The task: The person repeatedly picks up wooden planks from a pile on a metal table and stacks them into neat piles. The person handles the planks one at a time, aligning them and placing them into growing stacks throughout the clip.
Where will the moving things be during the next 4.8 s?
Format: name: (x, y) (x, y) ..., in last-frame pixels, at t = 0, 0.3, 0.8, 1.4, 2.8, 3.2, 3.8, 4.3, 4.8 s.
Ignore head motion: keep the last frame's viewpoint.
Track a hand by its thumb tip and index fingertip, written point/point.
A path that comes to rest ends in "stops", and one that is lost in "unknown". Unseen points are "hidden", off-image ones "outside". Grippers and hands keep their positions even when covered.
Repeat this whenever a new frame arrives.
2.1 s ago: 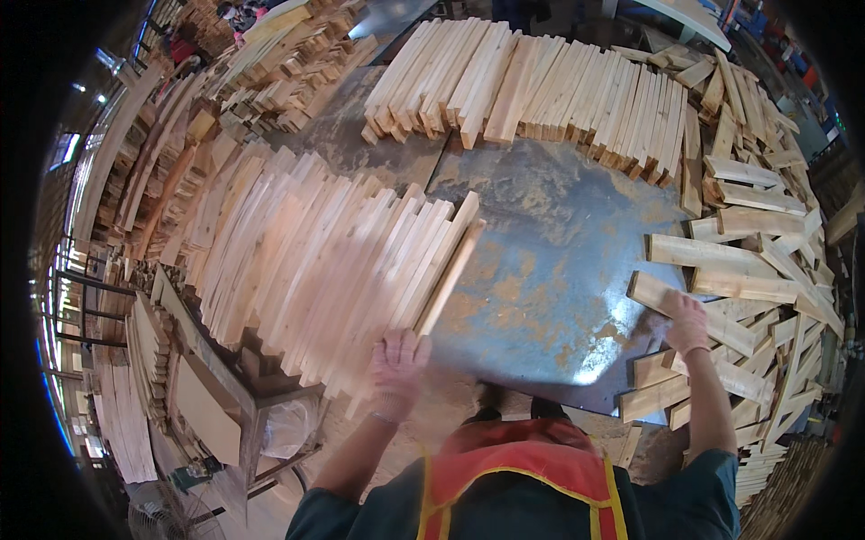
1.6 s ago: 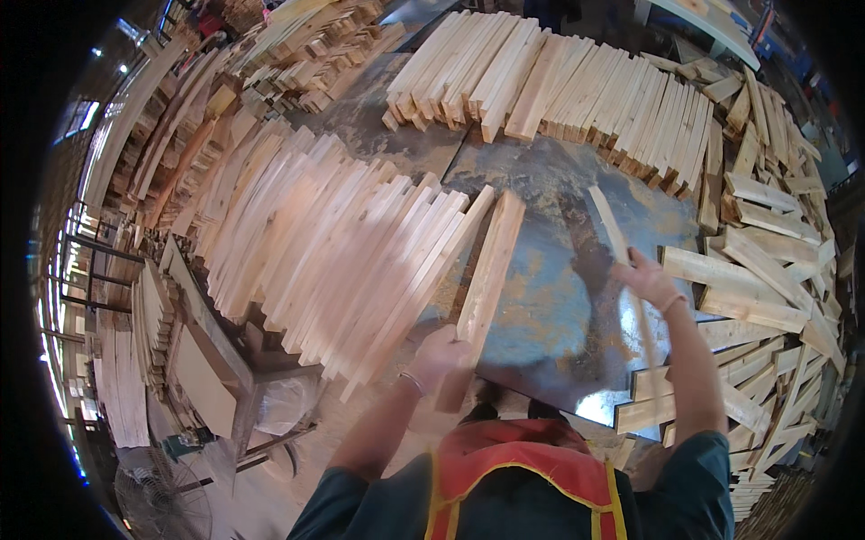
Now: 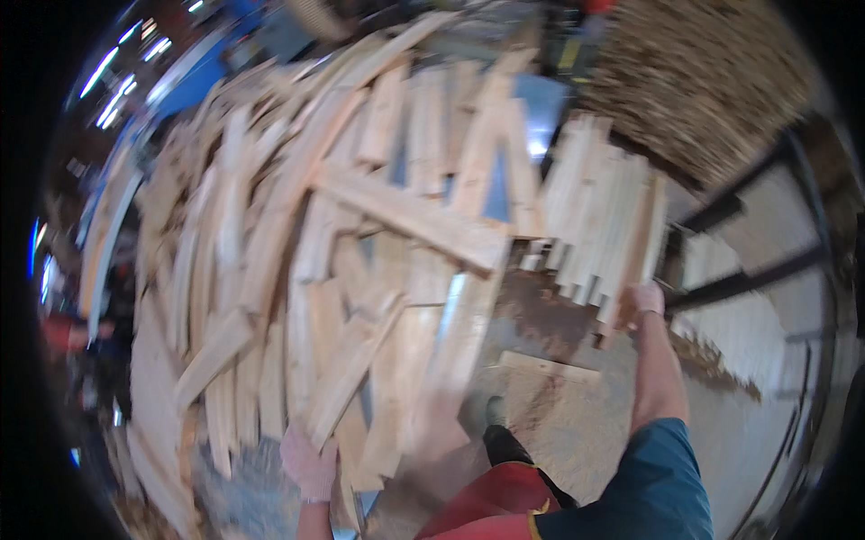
pale wooden plank: (354, 371) (354, 372) (255, 498) outside outside hidden hidden hidden hidden
pale wooden plank: (295, 202) (295, 202) (295, 202) (257, 288) (275, 538) outside hidden hidden hidden
pale wooden plank: (409, 216) (409, 216) (409, 216) (409, 216) (409, 216) (409, 216) (209, 461) (194, 473) (194, 473)
pale wooden plank: hidden hidden hidden (183, 291) (183, 291) (183, 291) (210, 374) (204, 459) outside
pale wooden plank: hidden hidden hidden hidden (202, 445) (202, 445) (202, 445) (202, 445) (245, 424)
left hand: (336, 445)/(298, 422) (339, 435)/(309, 410) outside/(304, 533) outside outside outside (217, 473)/(202, 457) (254, 502)/(237, 490) outside
right hand: (634, 298)/(634, 298) (610, 264)/(622, 252) (420, 419)/(417, 389) (269, 372)/(249, 341) outside (243, 484)/(246, 472) (251, 352)/(233, 320) (264, 459)/(250, 420) (257, 428)/(233, 405)

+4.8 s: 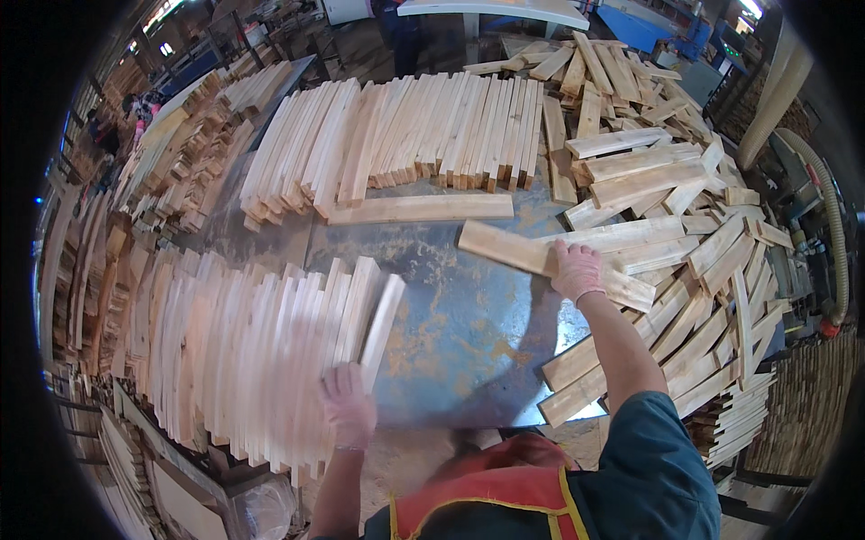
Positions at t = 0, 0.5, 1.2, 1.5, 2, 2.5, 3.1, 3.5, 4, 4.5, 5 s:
pale wooden plank: (422, 208) (422, 208) (423, 305) (406, 334) (447, 331) (447, 331) hidden hidden hidden hidden hidden
pale wooden plank: (377, 344) (354, 369) (354, 369) hidden hidden hidden hidden hidden hidden hidden hidden
pale wooden plank: (554, 266) (423, 339) (405, 338) (371, 344) hidden hidden hidden hidden hidden hidden hidden
pale wooden plank: hidden hidden hidden (691, 353) (691, 353) (659, 379) (402, 347) (416, 360) (416, 360) (416, 360) hidden
pale wooden plank: hidden (601, 265) (601, 265) (601, 265) (601, 265) (601, 268) (380, 356) (409, 360) (409, 360) (409, 360) hidden
pale wooden plank: hidden hidden hidden hidden hidden hidden (588, 388) (588, 388) (588, 388) (551, 368) (395, 367)
pale wooden plank: hidden hidden hidden hidden hidden hidden (680, 381) (680, 381) (661, 382) (591, 409) (420, 367)
left hand: (371, 393)/(350, 363) (434, 373)/(434, 362) (428, 371)/(404, 350) (396, 389)/(375, 352) (503, 353)/(493, 307) (553, 332)/(545, 285) (402, 444)/(372, 408) (442, 427)/(429, 385) (582, 388)/(565, 353) (509, 425)/(514, 414) (407, 442)/(384, 418)
right hand: (550, 278)/(556, 243) (454, 256)/(462, 238) (452, 406)/(459, 393) (449, 417)/(452, 392) (704, 391)/(701, 399) (666, 383)/(659, 375) (397, 402)/(406, 388) (625, 351)/(629, 343) (681, 375)/(681, 377) (616, 401)/(614, 390) (412, 389)/(419, 377)

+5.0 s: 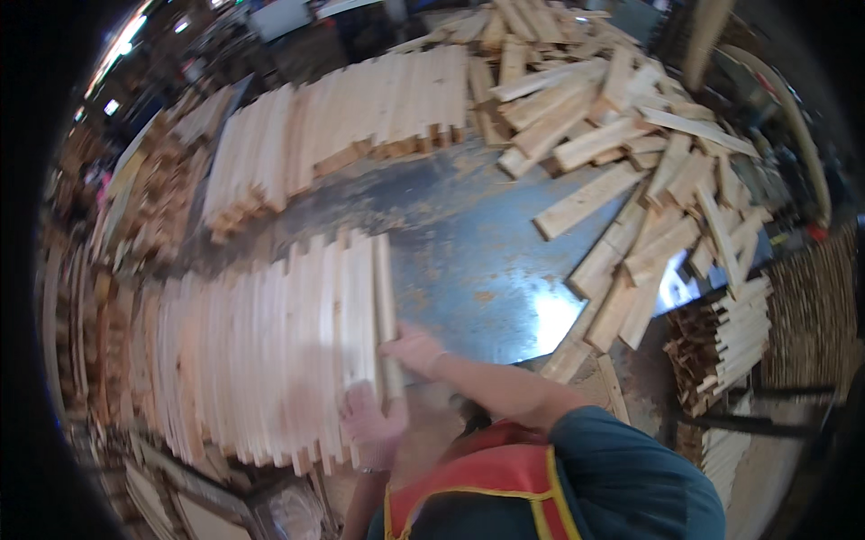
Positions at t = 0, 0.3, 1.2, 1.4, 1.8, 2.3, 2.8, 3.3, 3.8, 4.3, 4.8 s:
pale wooden plank: (608, 246) (608, 246) (555, 262) (441, 308) (378, 329) (384, 312) hidden hidden hidden hidden hidden
pale wooden plank: (662, 248) (662, 248) (630, 273) (521, 313) (395, 323) (417, 296) (417, 296) hidden hidden hidden hidden
pale wooden plank: hidden (602, 150) (602, 150) (602, 150) (602, 150) (570, 176) (541, 211) (541, 211) (492, 222) (490, 257) (410, 317)
pale wooden plank: hidden hidden hidden hidden hidden hidden (488, 331) (428, 314) (395, 319) stops
pale wooden plank: hidden hidden hidden hidden hidden hidden (537, 267) (514, 280) (539, 275) (538, 261) (437, 318)
left hand: (392, 404)/(366, 384) (415, 391)/(391, 359) (520, 338)/(512, 336) (442, 408)/(431, 402) (412, 414)/(385, 397) (486, 370)/(465, 335) (517, 346)/(485, 297) (444, 398)/(411, 363) (458, 293)/(436, 258) (487, 311)/(482, 302) (448, 408)/(420, 382)
right hand: (385, 348)/(392, 338) (521, 271)/(519, 257) (632, 281)/(627, 273) (512, 324)/(511, 324) (402, 355)/(404, 353) (582, 153)/(600, 168) (523, 296)/(518, 292) (514, 288)/(520, 285) (544, 286)/(535, 273) (537, 288)/(534, 276) (442, 361)/(446, 353)

